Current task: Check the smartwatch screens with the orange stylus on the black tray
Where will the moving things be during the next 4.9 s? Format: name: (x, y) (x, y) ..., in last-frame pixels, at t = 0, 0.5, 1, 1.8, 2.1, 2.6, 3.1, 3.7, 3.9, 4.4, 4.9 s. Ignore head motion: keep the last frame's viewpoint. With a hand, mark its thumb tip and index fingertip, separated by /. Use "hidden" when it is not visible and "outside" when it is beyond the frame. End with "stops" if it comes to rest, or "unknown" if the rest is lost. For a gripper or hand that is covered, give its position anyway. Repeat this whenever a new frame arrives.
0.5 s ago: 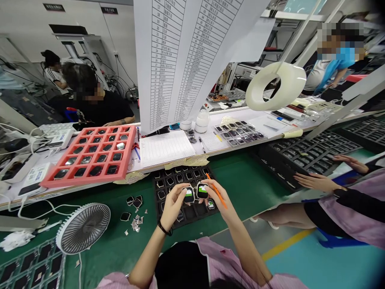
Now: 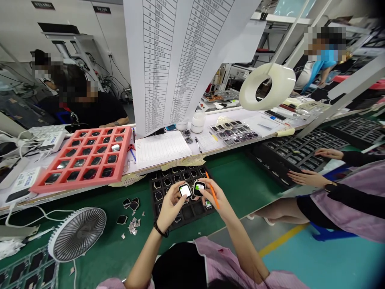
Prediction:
left hand: (187, 194)/(186, 182) (183, 188)/(184, 188) (185, 188)/(182, 185) (186, 189)/(188, 187) (188, 192)/(188, 184) (186, 191)/(186, 186) (189, 197)/(186, 183) (186, 193)/(186, 185) (189, 196)/(186, 184) (187, 195)/(184, 182) (192, 201)/(188, 186)
right hand: (200, 189)/(199, 182) (203, 187)/(199, 182) (204, 183)/(201, 183) (202, 187)/(202, 183) (200, 191)/(200, 184) (200, 188)/(199, 184) (196, 195)/(198, 182) (199, 185)/(199, 184) (195, 191)/(198, 184) (198, 186)/(198, 182) (200, 184)/(199, 185)

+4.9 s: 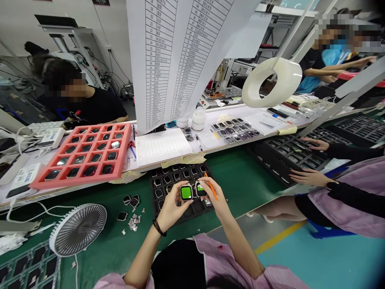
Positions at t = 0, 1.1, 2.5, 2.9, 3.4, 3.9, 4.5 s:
orange stylus: (212, 188) (204, 192) (208, 194) (227, 209) (228, 210) (228, 214) (227, 205)
square smartwatch: (186, 192) (189, 195) (191, 199) (188, 198) (188, 199) stops
square smartwatch: (201, 189) (196, 191) (197, 197) (193, 196) (194, 197) stops
left hand: (192, 199)/(188, 184) (192, 199)/(196, 186) (194, 202)/(197, 188) (190, 203)/(193, 187) stops
right hand: (201, 182)/(199, 183) (194, 189)/(190, 183) (201, 192)/(193, 183) (227, 197)/(207, 206) (227, 196)/(208, 206) (225, 199)/(206, 209) (223, 197)/(206, 201)

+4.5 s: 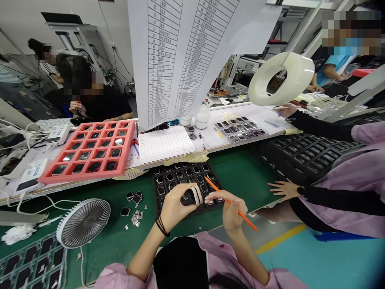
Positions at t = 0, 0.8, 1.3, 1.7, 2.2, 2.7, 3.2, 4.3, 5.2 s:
orange stylus: (231, 204) (217, 194) (209, 202) (225, 195) (222, 192) (221, 190) (230, 181) (238, 183) (240, 184)
square smartwatch: (194, 195) (194, 192) (191, 203) stops
square smartwatch: (199, 193) (204, 190) (203, 199) hidden hidden hidden (202, 201) stops
square smartwatch: (209, 201) (209, 201) (209, 201) (209, 201) (210, 198) (208, 192) (210, 177) (205, 179) (205, 180)
square smartwatch: (220, 195) (220, 195) (220, 195) (220, 195) (219, 194) (219, 192) (222, 180) stops
left hand: (193, 201)/(197, 186) (199, 199)/(195, 183) (193, 208)/(191, 200) (205, 204)/(205, 200) (208, 201)/(210, 195) (211, 196)/(209, 191) (212, 173)/(210, 171) (205, 177)/(207, 171) (205, 178)/(207, 171)
right hand: (226, 196)/(209, 200) (206, 188)/(214, 196) (201, 197)/(207, 202) (222, 193)/(220, 196) (221, 189)/(218, 191) (216, 187)/(216, 187) (225, 176)/(221, 175) (226, 180)/(222, 173) (229, 180)/(225, 175)

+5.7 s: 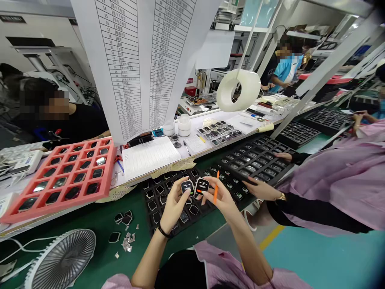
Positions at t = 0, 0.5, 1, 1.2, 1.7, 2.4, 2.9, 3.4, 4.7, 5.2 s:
left hand: (190, 188)/(189, 178) (187, 186)/(189, 180) (188, 187)/(191, 183) (191, 191)/(189, 179) (189, 188)/(191, 188) (187, 188)/(191, 186) (188, 190)/(188, 182) (189, 190)/(190, 182) (192, 192)/(190, 187) (189, 192)/(188, 181)
right hand: (204, 192)/(204, 180) (204, 189)/(203, 181) (207, 186)/(203, 183) (206, 190)/(204, 180) (206, 185)/(203, 183) (208, 185)/(204, 184) (204, 190)/(202, 181) (205, 185)/(203, 182) (199, 191)/(201, 185) (200, 190)/(199, 182)

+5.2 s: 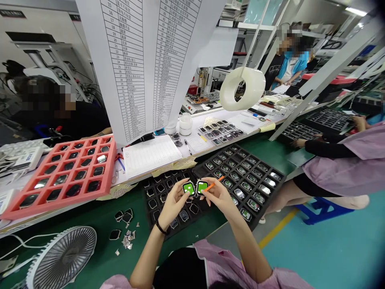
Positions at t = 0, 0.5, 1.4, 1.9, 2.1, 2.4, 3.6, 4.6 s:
orange stylus: (214, 184) (213, 183) (214, 183) (214, 183) (213, 186) (209, 189) (204, 197) (236, 208)
square smartwatch: (188, 189) (186, 194) (188, 191) (189, 194) (190, 195) (195, 197) (192, 206) (193, 204)
square smartwatch: (202, 187) (204, 191) (205, 191) (205, 191) (204, 192) (201, 192) (199, 203) (197, 202)
left hand: (191, 191)/(190, 180) (188, 189)/(190, 187) (192, 194)/(190, 182) (193, 201)/(190, 186) (194, 200)/(192, 187) (196, 201)/(201, 188) (192, 208)/(201, 195) (192, 210)/(194, 191)
right hand: (202, 190)/(201, 181) (200, 188)/(202, 185) (203, 186)/(204, 185) (205, 184)/(203, 185) (207, 183)/(202, 185) (200, 191)/(195, 185) (198, 213)/(189, 195) (239, 199)/(219, 207)

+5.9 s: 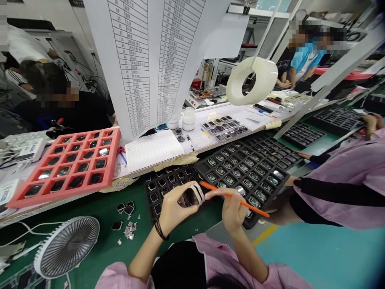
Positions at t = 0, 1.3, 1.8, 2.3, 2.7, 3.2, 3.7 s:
orange stylus: (235, 199) (217, 200) (216, 208) (212, 223) (188, 194) (189, 143) (190, 139)
square smartwatch: (194, 195) hidden (192, 212) stops
square smartwatch: (199, 193) (213, 196) hidden hidden hidden hidden hidden
left hand: (192, 201)/(195, 183) (204, 207)/(204, 197) (185, 221)/(189, 218) (179, 240)/(182, 237) (166, 236)/(171, 236) unknown
right hand: (231, 191)/(214, 196) (214, 190)/(215, 187) (209, 203)/(211, 204) (208, 220)/(207, 220) (184, 189)/(181, 187) (191, 140)/(185, 137) (194, 147)/(191, 144)

